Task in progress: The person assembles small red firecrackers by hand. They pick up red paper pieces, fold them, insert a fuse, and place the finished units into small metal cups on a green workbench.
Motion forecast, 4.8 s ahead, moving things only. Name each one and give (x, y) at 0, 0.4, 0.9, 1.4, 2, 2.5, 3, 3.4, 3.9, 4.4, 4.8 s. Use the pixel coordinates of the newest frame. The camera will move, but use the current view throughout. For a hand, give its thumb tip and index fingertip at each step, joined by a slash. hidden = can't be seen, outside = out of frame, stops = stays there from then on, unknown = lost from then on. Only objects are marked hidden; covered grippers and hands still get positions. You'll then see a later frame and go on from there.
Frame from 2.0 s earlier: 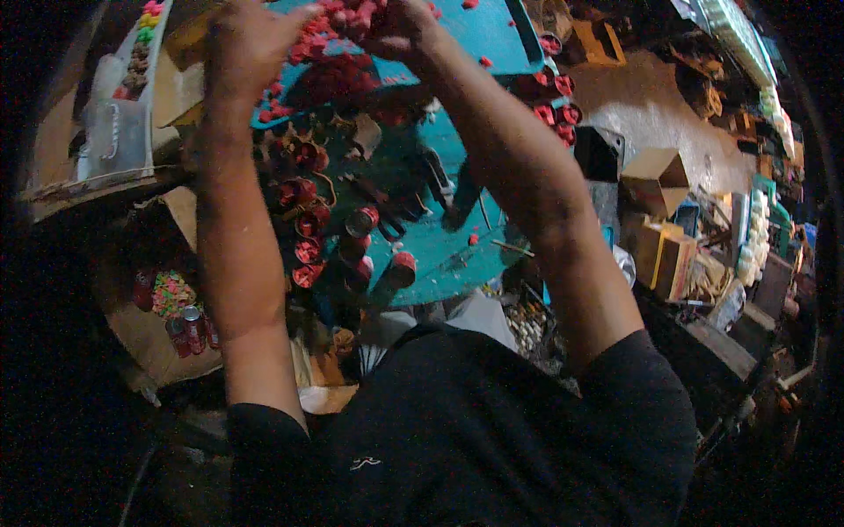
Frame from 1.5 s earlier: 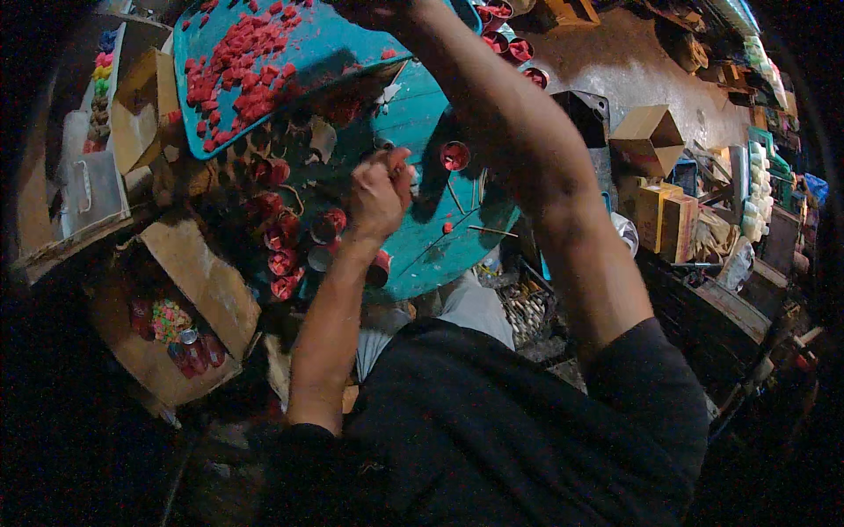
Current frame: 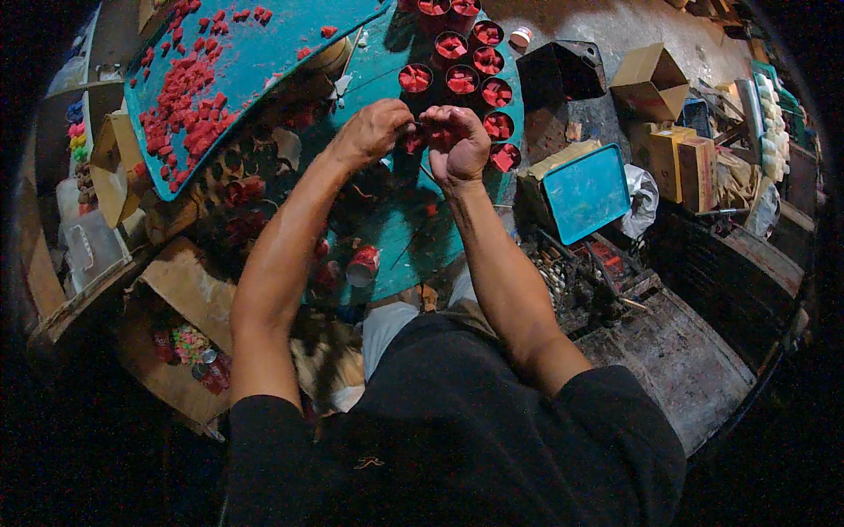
left hand: (407, 130)/(409, 122) (403, 154)/(407, 136) (403, 149)/(413, 141) (410, 138)/(423, 126) (407, 153)/(382, 119) (422, 143)/(421, 123) (414, 155)/(418, 138) (413, 146)/(415, 131) (417, 156)/(403, 118) stops
right hand: (460, 111)/(451, 112) (446, 98)/(437, 102) (433, 134)/(434, 136) (408, 156)/(424, 139) (430, 148)/(434, 125) (438, 153)/(442, 132) (432, 139)/(426, 114) (432, 143)/(423, 120) (441, 142)/(438, 122) (428, 152)/(434, 126) (421, 146)/(422, 127)

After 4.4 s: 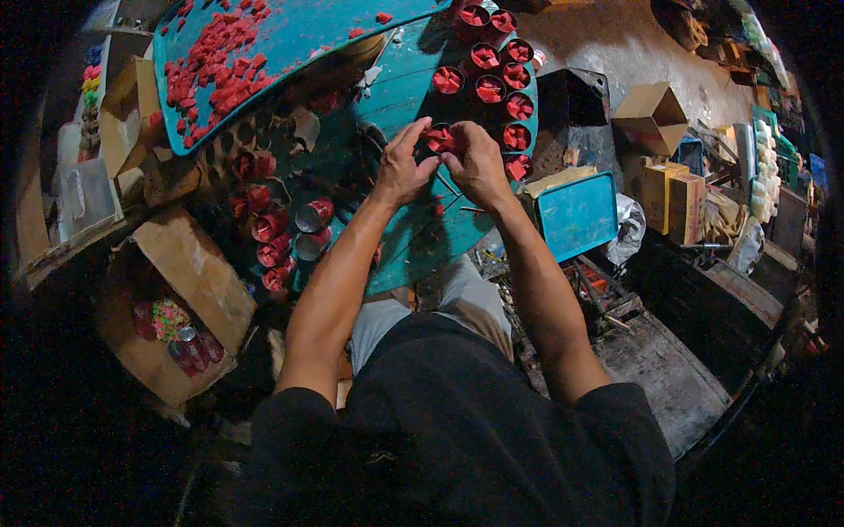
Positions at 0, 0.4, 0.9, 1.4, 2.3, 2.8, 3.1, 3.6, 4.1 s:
red cut-open soda can: (439, 138) (440, 139) (443, 138) (440, 140) (439, 115) (455, 109) (463, 105) stops
left hand: (435, 159)/(429, 119) (438, 155)/(431, 119) (442, 155)/(432, 119) (442, 158)/(433, 120) (442, 127)/(429, 100) (454, 124)/(445, 96) (452, 130)/(444, 95) (344, 179)/(324, 154) (324, 231)/(303, 202)
right hand: (445, 154)/(455, 129) (441, 146)/(445, 128) (449, 156)/(451, 138) (478, 160)/(473, 154) (451, 216)/(453, 205) (448, 224)/(451, 213) (458, 221)/(455, 209) (275, 27)/outside (428, 247)/(424, 232)

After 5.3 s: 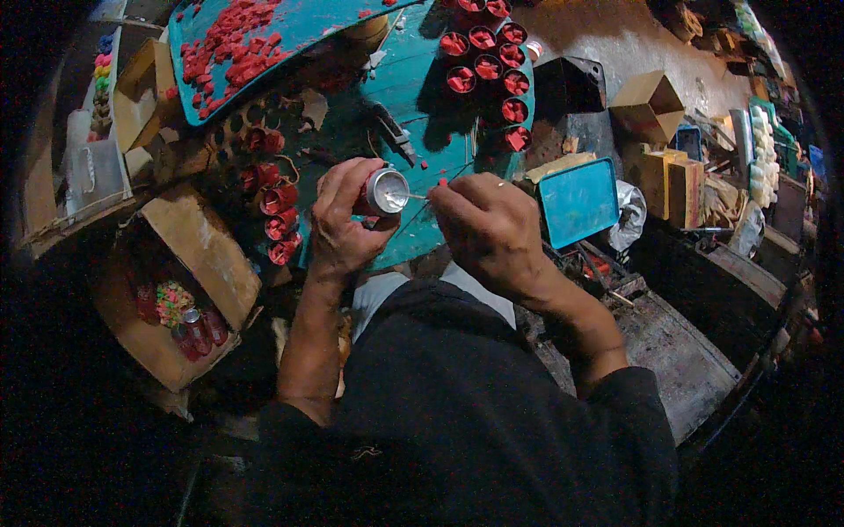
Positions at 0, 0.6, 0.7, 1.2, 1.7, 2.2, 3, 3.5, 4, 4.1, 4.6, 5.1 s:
red cut-open soda can: (380, 192) (392, 186) (393, 187) (402, 195) (408, 199) (415, 196) (438, 204) (446, 205) (448, 189) (443, 195) (434, 188) (443, 158)
thin white wick: (414, 196) (414, 189) (413, 188) (420, 195) hidden hidden (452, 203) (460, 201) hidden hidden hidden hidden
left hand: (393, 207)/(380, 161) (403, 199)/(393, 154) (401, 200)/(392, 155) (400, 211)/(401, 162) (405, 215)/(408, 167) (416, 213)/(416, 168) (436, 223)/(435, 172) (452, 223)/(444, 168) (467, 193)/(450, 160) (454, 168)/(441, 159) (417, 161)/(426, 167) (423, 142)/(425, 150)
right hand: (446, 219)/(440, 195) (454, 212)/(440, 185) (453, 212)/(438, 183) (442, 215)/(435, 191) (443, 208)/(433, 192) (443, 211)/(435, 195) (467, 217)/(461, 191) (468, 206)/(466, 195) (469, 192)/(465, 170) (458, 193)/(451, 159) (453, 189)/(440, 174) (455, 146)/(453, 139)

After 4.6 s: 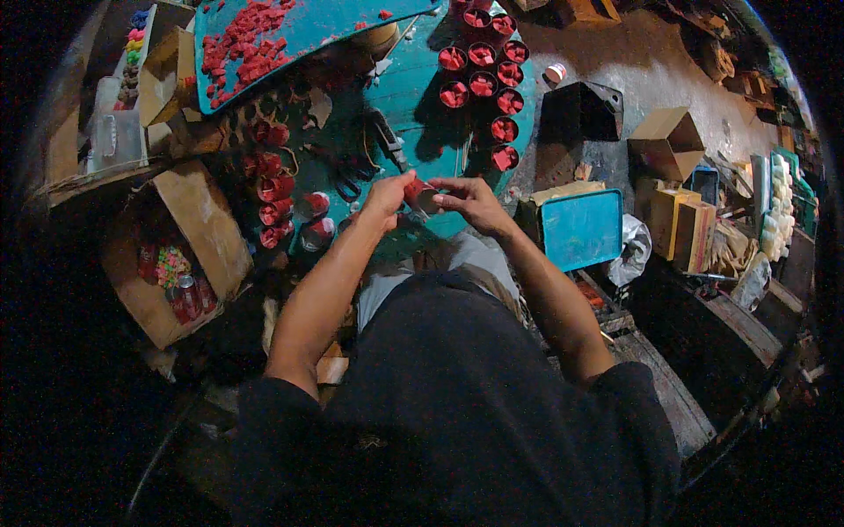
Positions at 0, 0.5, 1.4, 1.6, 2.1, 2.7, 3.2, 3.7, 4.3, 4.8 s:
red cut-open soda can: (421, 195) (435, 167) (395, 157) (395, 157) (395, 157) (395, 157) (414, 160) stops
handful of red pieces: hidden hidden hidden hidden (246, 9) outside (471, 122) (462, 153) (444, 156) (436, 155)
left hand: (411, 167)/(420, 174) (420, 149)/(422, 158) (243, 67)/(219, 46) (241, 60)/(235, 46) (255, 21)/(253, 14) (208, 43)/(200, 32) (426, 191)/(416, 174) (417, 173)/(421, 163) stops
right hand: (435, 199)/(427, 183) (446, 157)/(447, 150) (315, 6)/outside outside (254, 30)/(252, 26) outside (496, 96)/(464, 94) (486, 133)/(462, 130) (459, 139)/(448, 136) (449, 139)/(443, 137)

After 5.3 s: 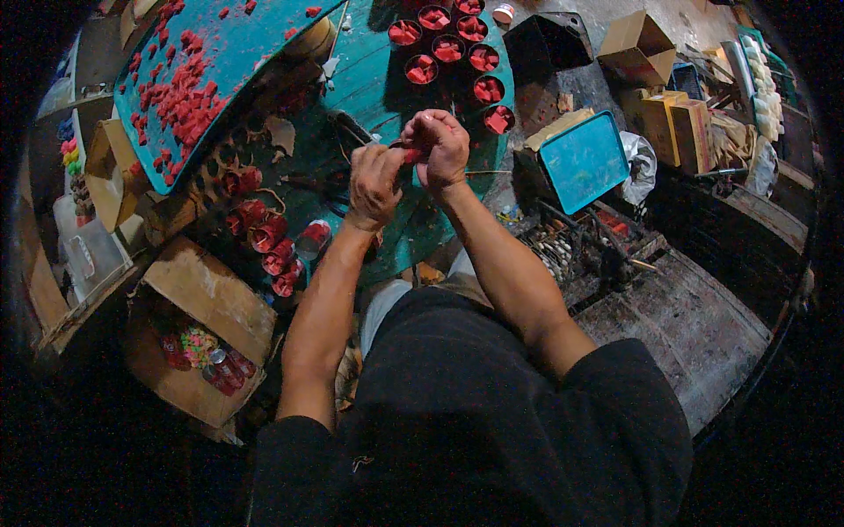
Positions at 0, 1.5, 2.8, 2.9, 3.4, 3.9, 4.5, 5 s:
small red cube: (430, 181) (430, 181) (409, 158) hidden hidden hidden hidden hidden
left hand: (396, 175)/(404, 153) (411, 170)/(412, 159) (398, 158)/(399, 149) (398, 153)/(400, 146) (407, 141)/(405, 137) (227, 148)/(209, 144) (194, 169)/(169, 177) (195, 167)/(175, 170)
right hand: (429, 115)/(421, 116) (425, 150)/(410, 137) (413, 159)/(415, 146) (434, 136)/(434, 125) (423, 149)/(426, 143) (327, 23)/(344, 10) outside outside

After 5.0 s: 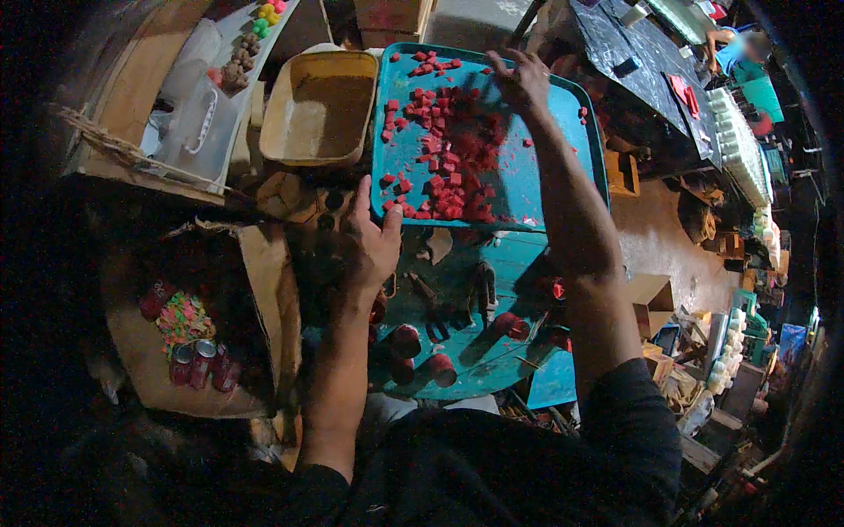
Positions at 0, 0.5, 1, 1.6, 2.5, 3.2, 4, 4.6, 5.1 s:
red cut-open soda can: (512, 327) (512, 327) (512, 327) (512, 327) (514, 331) (509, 341) (506, 343) (511, 341) (501, 339)
handful of red pieces: hidden hidden hidden (598, 275) (533, 350) (513, 343) (507, 345) hidden hidden
left hand: (396, 205)/(367, 177) (400, 199)/(376, 173) (395, 199)/(370, 170) (472, 330)/(486, 313) (496, 330)/(513, 329) (497, 330)/(509, 329) (490, 349)/(501, 340) (496, 354)/(505, 339) (493, 343)/(511, 324)
right hand: (494, 59)/(505, 48) (407, 123)/(401, 96) (478, 63)/(462, 66) (615, 258)/(599, 256) (547, 339)/(535, 339) (509, 355)/(520, 340) (513, 346)/(512, 336) (522, 356)/(527, 342) (498, 357)/(510, 338)

